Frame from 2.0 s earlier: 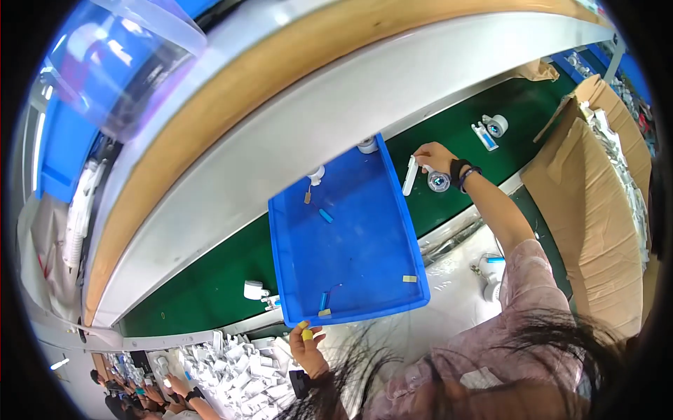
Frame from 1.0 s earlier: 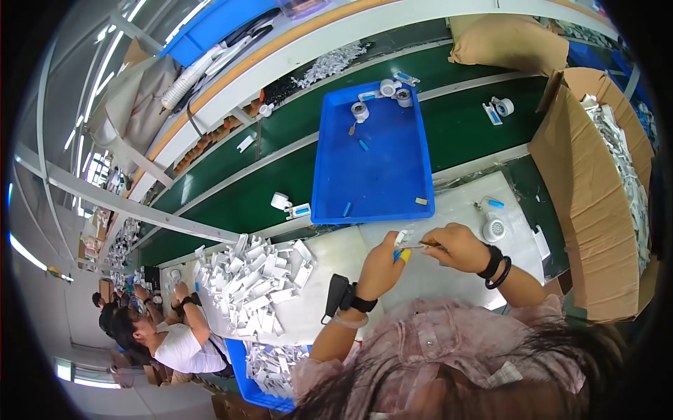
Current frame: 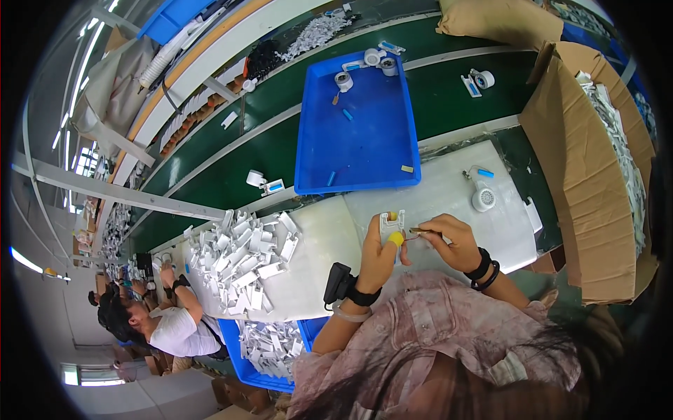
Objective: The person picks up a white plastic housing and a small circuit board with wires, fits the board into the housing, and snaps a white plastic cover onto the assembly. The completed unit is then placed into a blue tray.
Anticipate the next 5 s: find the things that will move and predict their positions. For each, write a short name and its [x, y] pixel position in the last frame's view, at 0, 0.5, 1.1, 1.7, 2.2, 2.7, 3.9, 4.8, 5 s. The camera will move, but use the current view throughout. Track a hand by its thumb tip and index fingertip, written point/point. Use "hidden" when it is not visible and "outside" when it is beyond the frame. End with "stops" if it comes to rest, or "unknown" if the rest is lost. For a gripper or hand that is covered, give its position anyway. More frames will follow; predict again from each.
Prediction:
white mini fan assembly with blue battery and wired circuit board: [396, 226] [404, 232] [413, 237] [412, 237] [410, 241] [415, 243] [417, 245] [416, 243] [409, 242]
left hand: [396, 237]/[396, 216] [405, 249]/[407, 224] [410, 253]/[415, 232] [416, 248]/[414, 227] [410, 245]/[412, 234] [414, 251]/[413, 242] [406, 257]/[405, 245] [406, 255]/[405, 243] [400, 247]/[400, 237]
right hand: [426, 237]/[422, 227] [425, 244]/[424, 240] [422, 247]/[422, 241] [422, 245]/[422, 238] [420, 248]/[419, 240] [421, 231]/[416, 218] [422, 238]/[426, 222] [422, 234]/[427, 218] [421, 232]/[423, 214]

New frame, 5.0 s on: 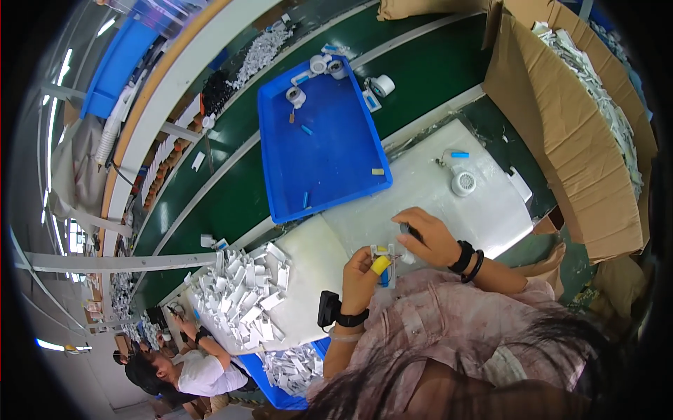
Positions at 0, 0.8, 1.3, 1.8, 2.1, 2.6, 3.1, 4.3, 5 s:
white mini fan assembly with blue battery and wired circuit board: [391, 252] [243, 206] [245, 192] stops
white mini fan assembly with blue battery and wired circuit board: [377, 91] [368, 87] [378, 99] [367, 147] [377, 252] [364, 276] [360, 277] [368, 279] [370, 277]
left hand: [384, 258]/[382, 247] [240, 212]/[240, 208] [254, 218]/[249, 216] [349, 205]/[338, 183] [407, 239]/[402, 207] [388, 252]/[378, 235] [377, 252]/[377, 236] [395, 265]/[391, 246] [396, 259]/[392, 244]
right hand: [401, 239]/[399, 220] [381, 93]/[380, 86] [384, 99]/[388, 97] [402, 161]/[407, 161] [403, 235]/[401, 227] [402, 247]/[402, 240] [404, 239]/[400, 233] [402, 256]/[399, 252] [402, 255]/[401, 251]

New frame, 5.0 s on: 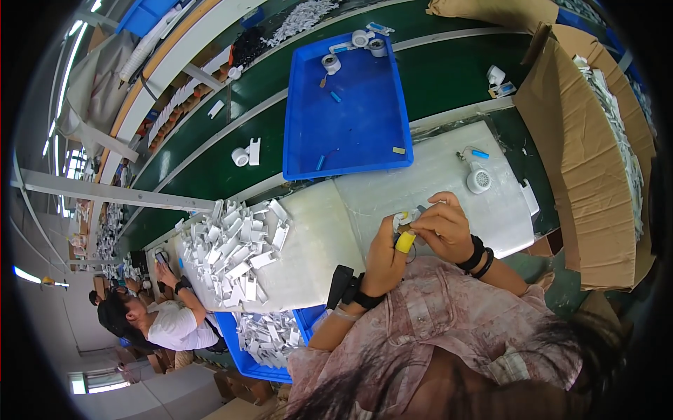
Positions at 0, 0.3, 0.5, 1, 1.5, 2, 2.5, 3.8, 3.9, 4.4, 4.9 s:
white mini fan assembly with blue battery and wired circuit board: [408, 220] [408, 222] [407, 223] [407, 223] [406, 227] [409, 230] [410, 231] [413, 236] stops
left hand: [408, 233]/[405, 218] [407, 230]/[406, 220] [406, 230]/[406, 223] [409, 237]/[405, 220] [406, 239]/[404, 222] [407, 241]/[407, 226] [410, 242]/[409, 227] [402, 241]/[400, 234] stops
right hand: [415, 230]/[415, 225] [414, 231]/[415, 226] [414, 233]/[415, 227] [416, 234]/[416, 228] [415, 237]/[417, 233] [416, 239]/[419, 236] [419, 238]/[421, 236] [419, 223]/[421, 213] stops

